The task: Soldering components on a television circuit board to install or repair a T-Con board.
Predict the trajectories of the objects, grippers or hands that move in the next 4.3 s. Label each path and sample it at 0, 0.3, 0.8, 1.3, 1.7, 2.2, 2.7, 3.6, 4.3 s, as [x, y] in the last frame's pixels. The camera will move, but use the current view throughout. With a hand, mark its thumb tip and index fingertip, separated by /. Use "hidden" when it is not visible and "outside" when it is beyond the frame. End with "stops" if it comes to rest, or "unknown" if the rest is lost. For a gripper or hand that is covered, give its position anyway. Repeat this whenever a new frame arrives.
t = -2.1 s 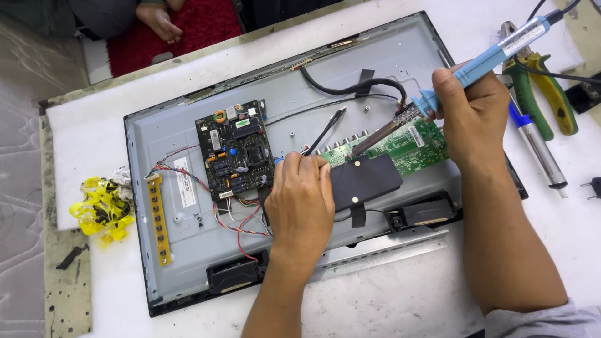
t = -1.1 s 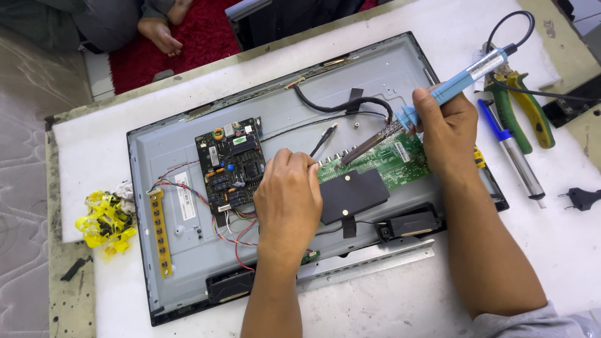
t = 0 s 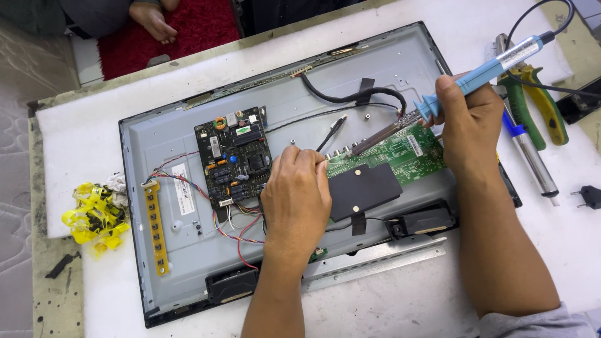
right hand: [441, 78]/[435, 91] [437, 78]/[434, 93] [438, 79]/[433, 95] [440, 76]/[435, 94] [440, 76]/[433, 95] [453, 71]/[448, 95] [452, 72]/[449, 92] [451, 73]/[447, 94] [453, 72]/[450, 98]

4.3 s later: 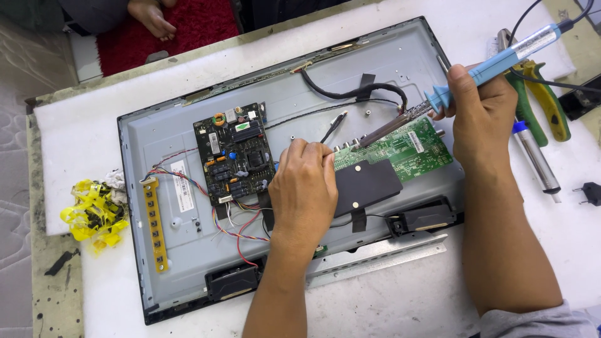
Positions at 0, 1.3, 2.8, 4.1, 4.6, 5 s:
blue soldering iron: [458, 86] [471, 82] [472, 81] [470, 84] [464, 82] [476, 64]
left hand: [331, 158]/[328, 160] [343, 154]/[340, 155] [345, 154]/[342, 155] [340, 157]/[337, 158] [347, 160]/[344, 161] [350, 158]/[347, 155]
right hand: [454, 66]/[451, 92] [467, 61]/[459, 87] [468, 58]/[462, 89] [466, 63]/[460, 87] [454, 64]/[450, 90] [467, 46]/[468, 69]

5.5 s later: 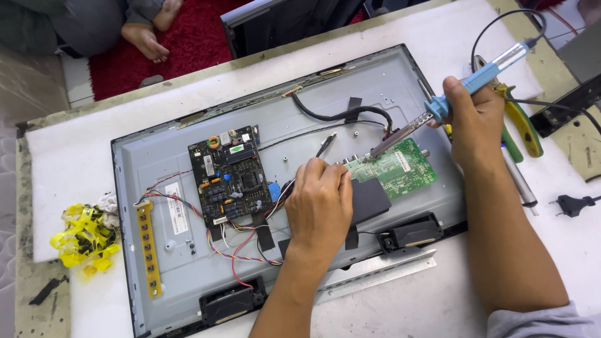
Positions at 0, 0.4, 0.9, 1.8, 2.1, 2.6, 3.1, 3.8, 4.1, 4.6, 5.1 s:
blue soldering iron: [451, 98] [449, 102] [452, 100] [450, 100] [461, 97] [460, 99] [463, 98] [451, 103] [446, 105] [438, 107] [424, 104]
thin solder wire: [354, 166] [354, 168] [350, 164] hidden hidden hidden hidden hidden hidden hidden [354, 192]
left hand: [347, 174]/[344, 172] [348, 177]/[346, 175] [347, 173]/[342, 173] [345, 172]/[342, 174] [349, 170]/[348, 171] [353, 170]/[349, 171] [352, 170]/[348, 171] [334, 178]/[330, 181] [331, 180]/[327, 186] [334, 183]/[330, 186] [374, 225]/[344, 186]
right hand: [449, 80]/[444, 98] [447, 84]/[442, 102] [451, 81]/[447, 103] [449, 82]/[446, 106] [460, 77]/[457, 101] [456, 81]/[452, 100] [461, 79]/[457, 102] [447, 86]/[443, 102] [444, 86]/[440, 106] [441, 90]/[432, 108] [435, 95]/[415, 99]

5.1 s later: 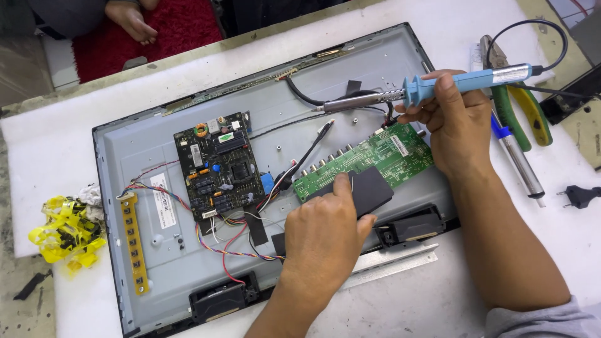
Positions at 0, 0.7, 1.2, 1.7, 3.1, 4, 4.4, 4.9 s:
blue soldering iron: [430, 88] [427, 90] [432, 90] [490, 72] [426, 98] [439, 93] [464, 86] [434, 98]
green circuit board with black plate: [364, 173] [363, 173] [363, 174] [366, 175] [361, 203] [353, 214] stops
thin solder wire: [352, 184] [364, 183] [370, 185] hidden [327, 186] hidden hidden hidden
left hand: [373, 220]/[341, 178] [380, 212]/[354, 163] [379, 211]/[354, 175] [361, 178]/[335, 179] [348, 186]/[320, 185] [311, 169]/[314, 152] [319, 168]/[319, 164] [312, 169]/[314, 166]
right hand: [443, 78]/[420, 82] [444, 80]/[419, 85] [455, 76]/[426, 83] [519, 49]/[482, 67] [456, 73]/[425, 93] [470, 75]/[437, 90] [485, 62]/[452, 87] [445, 76]/[418, 95]

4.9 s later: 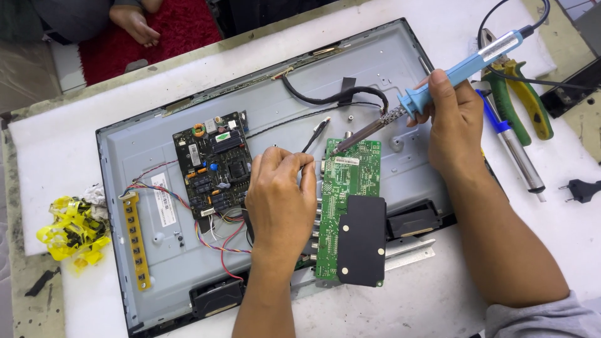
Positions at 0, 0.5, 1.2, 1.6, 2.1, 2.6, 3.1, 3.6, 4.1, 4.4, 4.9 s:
blue soldering iron: [429, 94] [429, 95] [403, 105] [400, 107] [403, 106] [404, 103] [405, 103] [403, 106] [407, 109] [404, 115] [405, 117]
left hand: [308, 166]/[309, 164] [304, 169]/[306, 166] [288, 179]/[288, 176] [290, 181]/[291, 180] [290, 177]/[292, 179] [290, 174]/[290, 176] [290, 174]/[290, 178] [286, 174]/[288, 177] stops
right hand: [439, 71]/[413, 91] [439, 71]/[413, 92] [412, 85]/[388, 104] [409, 87]/[386, 105] [412, 89]/[395, 103] [414, 87]/[397, 101] [416, 86]/[397, 101] [413, 89]/[395, 101] [415, 95]/[396, 107] [409, 103]/[392, 111] [409, 108]/[394, 112]

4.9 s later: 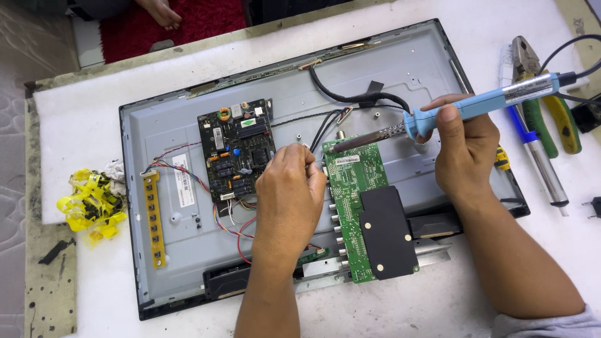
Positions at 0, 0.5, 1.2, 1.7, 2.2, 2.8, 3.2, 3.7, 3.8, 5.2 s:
blue soldering iron: [439, 116] [441, 116] [447, 112] [447, 113] [464, 106] [457, 108] [456, 110] [469, 105] [465, 105] [465, 133]
left hand: [311, 167]/[310, 165] [314, 168]/[312, 168] [315, 167]/[314, 166] [316, 166]/[316, 164] [317, 162]/[317, 161] [321, 157]/[322, 156] [320, 157]/[320, 155] [317, 157]/[318, 153] [319, 155]/[319, 151] [323, 159]/[322, 158]
right hand: [447, 107]/[427, 111] [451, 105]/[429, 110] [455, 101]/[433, 106] [456, 100]/[433, 106] [474, 94]/[450, 102] [465, 97]/[441, 104] [467, 98]/[442, 105] [476, 95]/[450, 101] [472, 93]/[448, 101] [450, 133]/[452, 130]

